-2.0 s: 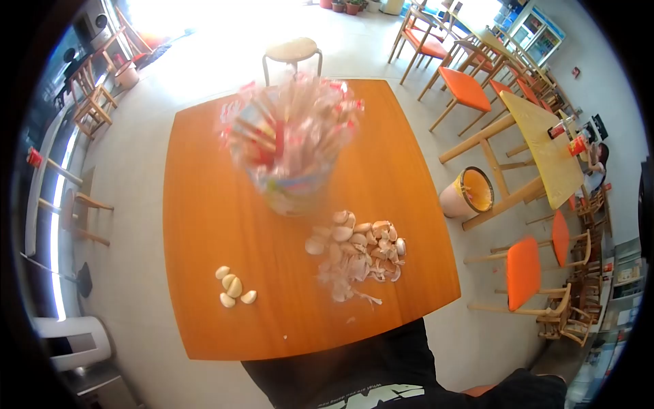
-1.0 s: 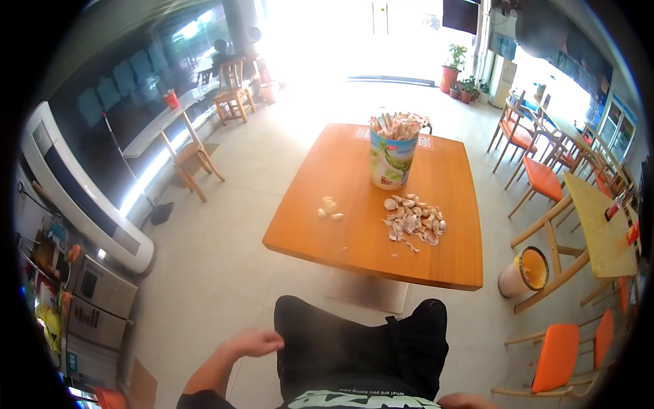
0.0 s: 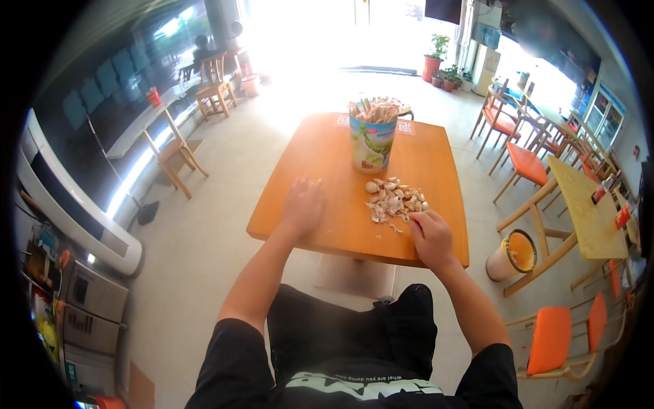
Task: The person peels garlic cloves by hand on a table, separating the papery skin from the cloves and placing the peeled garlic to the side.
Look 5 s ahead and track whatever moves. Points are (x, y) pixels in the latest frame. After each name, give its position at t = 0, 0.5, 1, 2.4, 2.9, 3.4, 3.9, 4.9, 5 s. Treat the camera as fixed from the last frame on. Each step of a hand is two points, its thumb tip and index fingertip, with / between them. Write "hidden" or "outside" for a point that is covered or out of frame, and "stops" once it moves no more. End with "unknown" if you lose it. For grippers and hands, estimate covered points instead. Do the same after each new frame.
garlic clove: (372, 187) hidden hidden (360, 201) (361, 203) (350, 196) stops
left hand: (323, 196)/(318, 180) (321, 187)/(316, 177) (362, 184)/(365, 184) (356, 199)/(357, 194) (357, 203)/(358, 198) (347, 193)/(350, 188) (350, 194)/(352, 188) stops
right hand: (413, 220)/(413, 217) (368, 188)/(369, 185) (365, 189)/(365, 181) (363, 206)/(364, 203) (369, 202)/(371, 200) (373, 201)/(377, 201) (363, 203)/(366, 200) stops

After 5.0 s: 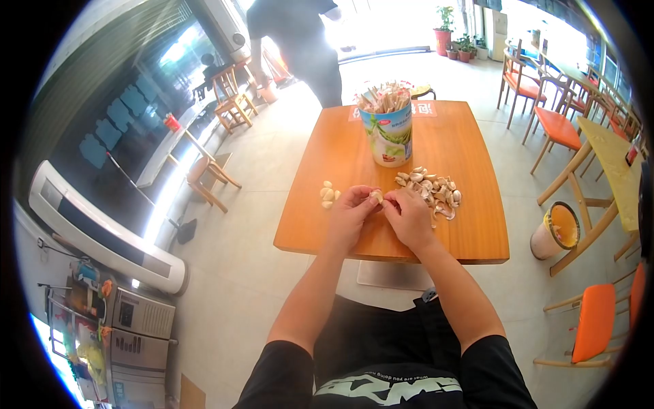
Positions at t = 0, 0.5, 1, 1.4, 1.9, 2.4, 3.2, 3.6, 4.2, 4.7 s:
garlic clove: (377, 196) (382, 202) (378, 199) (380, 204) (380, 198) (379, 197) (346, 191) hidden hidden hidden
waste bin with yellow liner: (556, 230) (556, 230) (556, 230) (556, 230) (556, 230) (556, 230) (556, 230) (558, 223) (550, 231) (485, 267)
left hand: (374, 198)/(372, 190) (378, 201)/(376, 194) (376, 198)/(374, 193) (378, 201)/(375, 195) (376, 200)/(377, 189) (377, 199)/(375, 189) (347, 195)/(346, 185) (334, 189)/(332, 182) (350, 183)/(344, 179) (348, 186)/(346, 180)
right hand: (387, 203)/(389, 199) (390, 202)/(391, 199) (389, 202)/(391, 200) (393, 202)/(395, 200) (391, 198)/(393, 195) (427, 177)/(421, 180) (536, 252)/(534, 253) (542, 246)/(551, 242) (538, 254)/(540, 250) (467, 295)/(469, 290)

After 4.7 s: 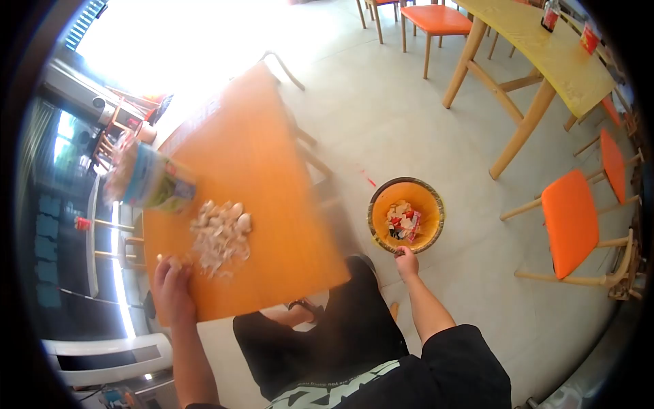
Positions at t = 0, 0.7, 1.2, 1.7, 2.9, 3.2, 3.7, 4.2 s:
waste bin with yellow liner: (406, 216) (401, 245) stops
handful of papery garlic skins: (217, 252) (217, 252) (234, 251) (217, 268) (204, 263) (206, 263) (211, 263) (412, 219)
left hand: (173, 265)/(171, 257) (197, 258)/(197, 249) (221, 223)/(225, 218) (198, 233)/(200, 225) (186, 254)/(188, 245) (186, 255)/(188, 247) (195, 253)/(195, 246) (194, 254)/(192, 245)
right hand: (399, 255)/(398, 249) (322, 252)/(315, 240) (242, 218)/(249, 186) (255, 253)/(254, 225) (212, 270)/(211, 241) (221, 258)/(226, 250) (245, 219)/(253, 222) (407, 213)/(408, 219)

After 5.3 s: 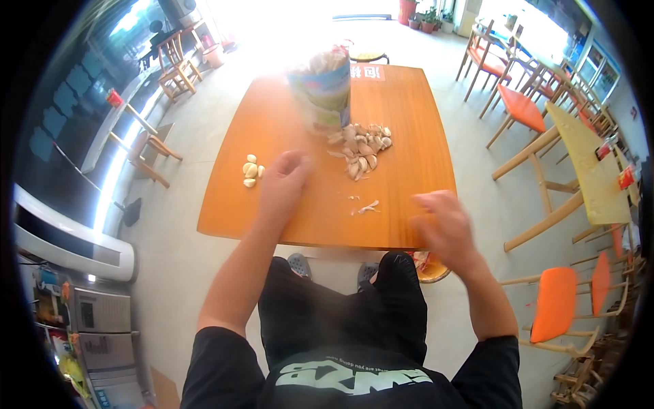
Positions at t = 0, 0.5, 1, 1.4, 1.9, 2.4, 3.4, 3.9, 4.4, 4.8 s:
small bunch of garlic skin scraps: (357, 167) (354, 161) (353, 162) (346, 158) (329, 154) (353, 180) (357, 170) (367, 198) (359, 206) (386, 190)
right hand: (426, 210)/(427, 197) (365, 166)/(367, 160) (366, 160)/(368, 156) (346, 162)/(349, 149) (328, 157)/(328, 152) (366, 184)/(362, 178) (357, 156)/(359, 155) (360, 181)/(364, 173) (367, 209)/(357, 196) (390, 189)/(390, 188)

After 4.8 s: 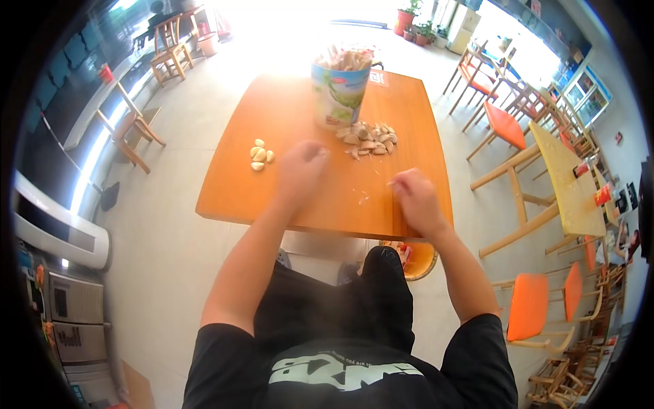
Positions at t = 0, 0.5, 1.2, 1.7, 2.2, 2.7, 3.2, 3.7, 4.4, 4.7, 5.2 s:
garlic clove: (321, 151) (320, 152) (323, 150) (326, 149) (342, 152) (345, 157) (348, 158) (347, 160) (350, 161) (347, 157) (346, 154)
left hand: (324, 152)/(322, 148) (323, 154)/(321, 147) (324, 153)/(321, 148) (324, 148)/(324, 144) (338, 149)/(339, 145) (344, 157)/(342, 150) (345, 158)/(344, 153) (345, 160)/(346, 153) (349, 161)/(352, 152) (343, 156)/(346, 149) (344, 151)/(345, 145)
right hand: (397, 183)/(397, 182) (425, 245)/(425, 244) (442, 235)/(441, 237) (359, 163)/(359, 157) (351, 160)/(352, 156) (353, 161)/(353, 159) (358, 159)/(360, 157) (365, 158)/(365, 156) (360, 157)/(362, 154) (357, 159)/(360, 153) (354, 161)/(355, 153)

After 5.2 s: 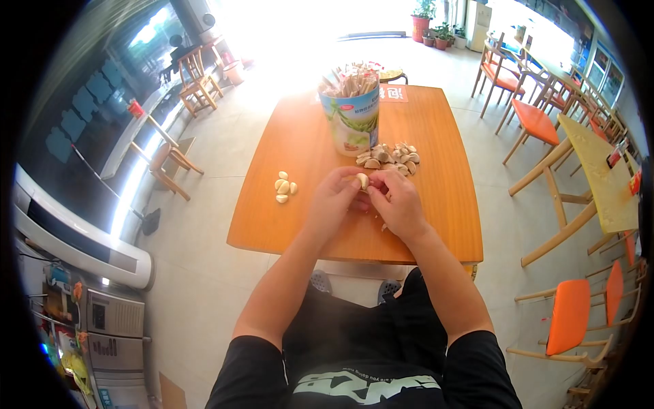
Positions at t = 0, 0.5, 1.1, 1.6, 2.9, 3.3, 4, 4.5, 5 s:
right hand: (371, 189)/(372, 180) (373, 188)/(372, 180) (382, 182)/(382, 182) (389, 181)/(391, 180) (376, 188)/(377, 185) (369, 191)/(373, 186) (383, 184)/(386, 185) (369, 194)/(370, 185) (370, 190)/(371, 184)

